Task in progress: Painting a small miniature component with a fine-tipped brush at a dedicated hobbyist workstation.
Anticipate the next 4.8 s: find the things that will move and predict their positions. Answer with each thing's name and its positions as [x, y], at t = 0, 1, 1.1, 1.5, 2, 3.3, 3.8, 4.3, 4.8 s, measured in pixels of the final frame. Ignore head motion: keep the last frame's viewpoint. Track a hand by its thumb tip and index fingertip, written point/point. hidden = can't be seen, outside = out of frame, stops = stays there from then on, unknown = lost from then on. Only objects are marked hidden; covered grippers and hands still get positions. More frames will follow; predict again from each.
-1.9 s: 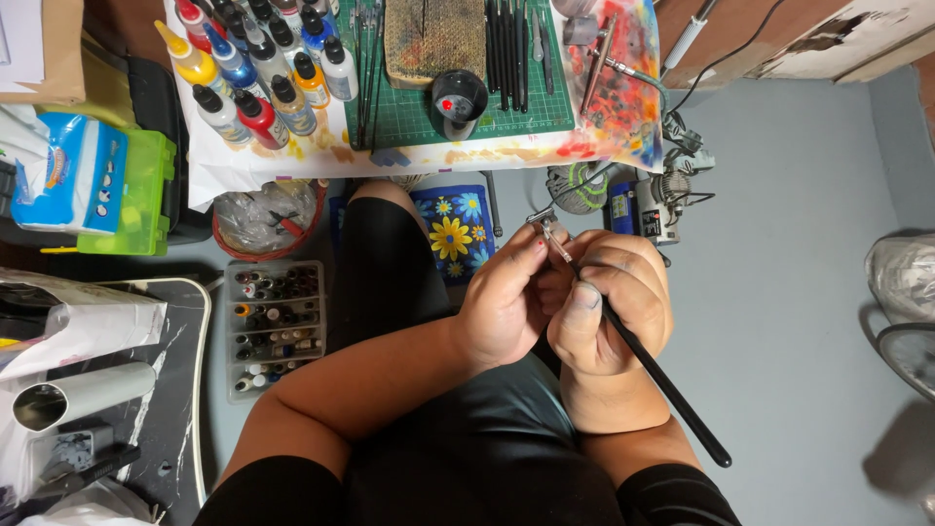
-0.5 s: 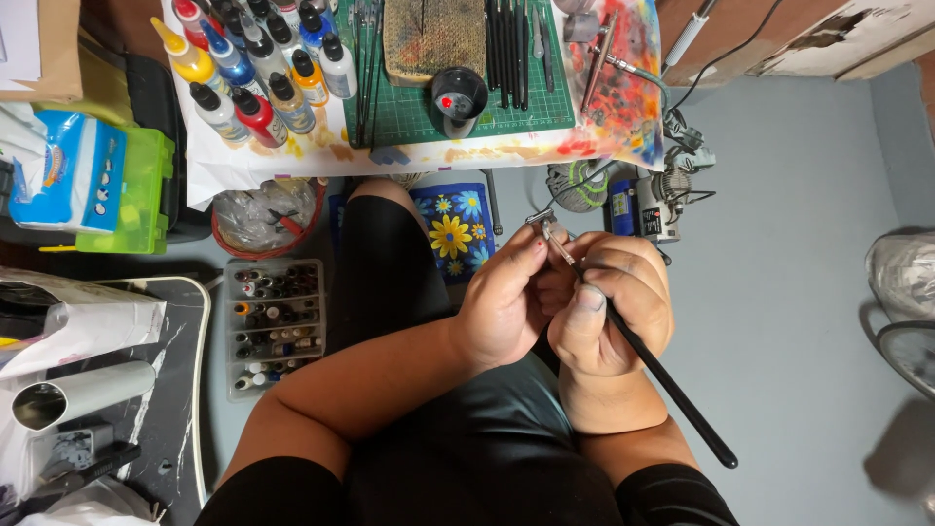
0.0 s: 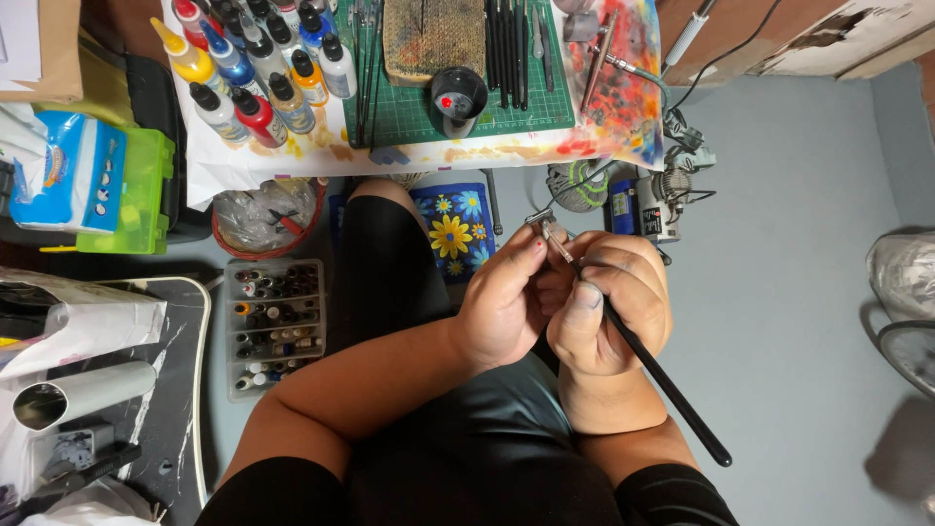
black-handled fine paintbrush: [636, 345] [634, 344] [634, 344] [652, 350] [675, 344] [512, 72] [500, 75] [615, 144] [607, 258]
small grey miniature component: [542, 221] [542, 220] [543, 220] [539, 217] [538, 213] [439, 168] [436, 167] [456, 162] [517, 183]
left hand: [541, 242]/[553, 259] [542, 240]/[554, 257] [542, 240]/[554, 259] [540, 236]/[553, 253] [539, 230]/[550, 245] [441, 179]/[453, 192] [438, 178]/[448, 191] [461, 176]/[472, 185] [516, 201]/[532, 220]
right hand: [586, 287]/[586, 278] [584, 287]/[587, 277] [585, 287]/[587, 277] [598, 292]/[591, 288] [626, 294]/[612, 285] [479, 83]/[480, 73] [472, 84]/[473, 77] [566, 141]/[575, 132] [573, 236]/[588, 231]

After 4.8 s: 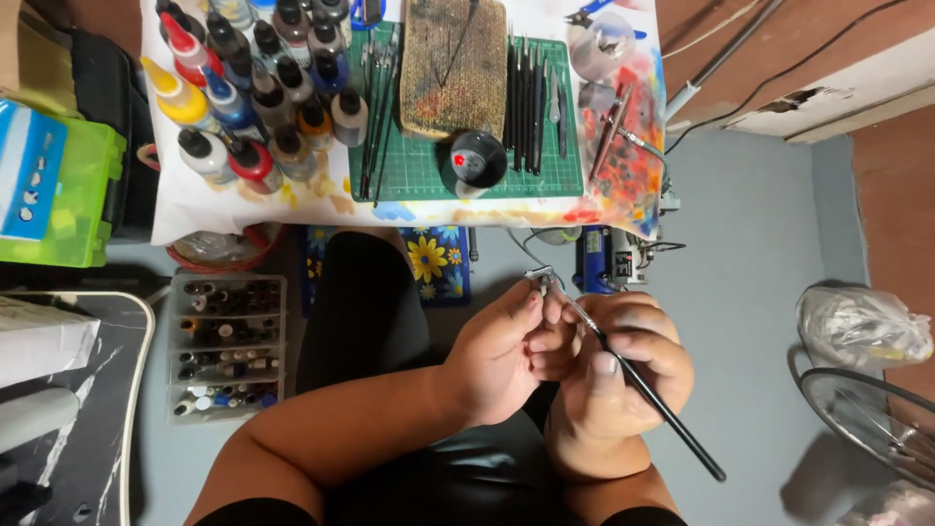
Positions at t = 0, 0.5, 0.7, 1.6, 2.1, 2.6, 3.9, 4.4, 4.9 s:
black-handled fine paintbrush: [640, 384] [665, 447] [656, 446] [650, 438] [679, 433] [678, 433] [655, 432] stops
small grey miniature component: [541, 278] [560, 298] stops
left hand: [538, 296]/[554, 318] [559, 313]/[571, 338] stops
right hand: [606, 356]/[618, 347] [618, 386]/[620, 384] [610, 395]/[613, 391] [607, 389]/[610, 385] [632, 395]/[636, 387] [623, 391]/[627, 383] [607, 382]/[598, 368] [605, 376]/[596, 365] [604, 374]/[596, 363]

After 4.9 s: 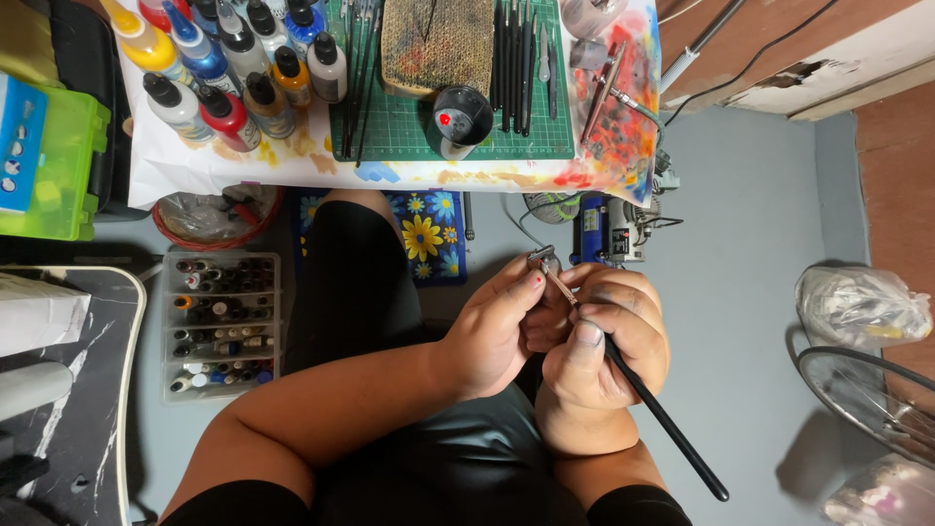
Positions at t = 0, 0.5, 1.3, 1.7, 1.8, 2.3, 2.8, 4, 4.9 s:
black-handled fine paintbrush: [634, 381] [634, 382] [632, 381] [634, 383] [636, 383] [633, 382] [633, 382] [650, 359] [639, 361]
right hand: [587, 326]/[581, 319] [587, 329]/[581, 320] [587, 328]/[580, 318] [589, 331]/[582, 324] [590, 333]/[583, 324] [588, 328]/[582, 321] [588, 328]/[582, 321] [608, 313]/[619, 301] [582, 302]/[587, 302]

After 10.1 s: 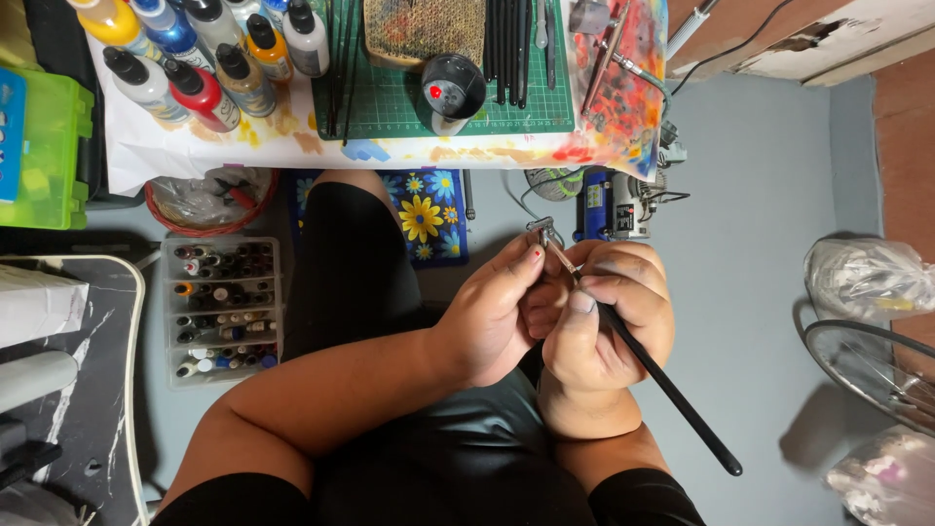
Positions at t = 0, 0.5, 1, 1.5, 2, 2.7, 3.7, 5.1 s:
black-handled fine paintbrush: [641, 354] [639, 352] [641, 352] [681, 351] [702, 354] [711, 335] [532, 68] [618, 257]
small grey miniature component: [541, 229] [540, 229] [539, 230] [536, 227] [538, 234] [533, 221] [437, 190] [468, 207]
left hand: [540, 250]/[556, 267] [539, 251]/[558, 268] [538, 250]/[553, 267] [535, 244]/[540, 262] [534, 248]/[546, 264] [529, 239]/[546, 245] [444, 214]/[453, 226] [471, 226]/[494, 230]
right hand: [581, 291]/[586, 291] [579, 289]/[583, 289] [579, 291]/[586, 291] [633, 310]/[633, 305] [660, 306]/[658, 302] [676, 295]/[677, 288] [487, 81]/[493, 64] [558, 250]/[552, 246]

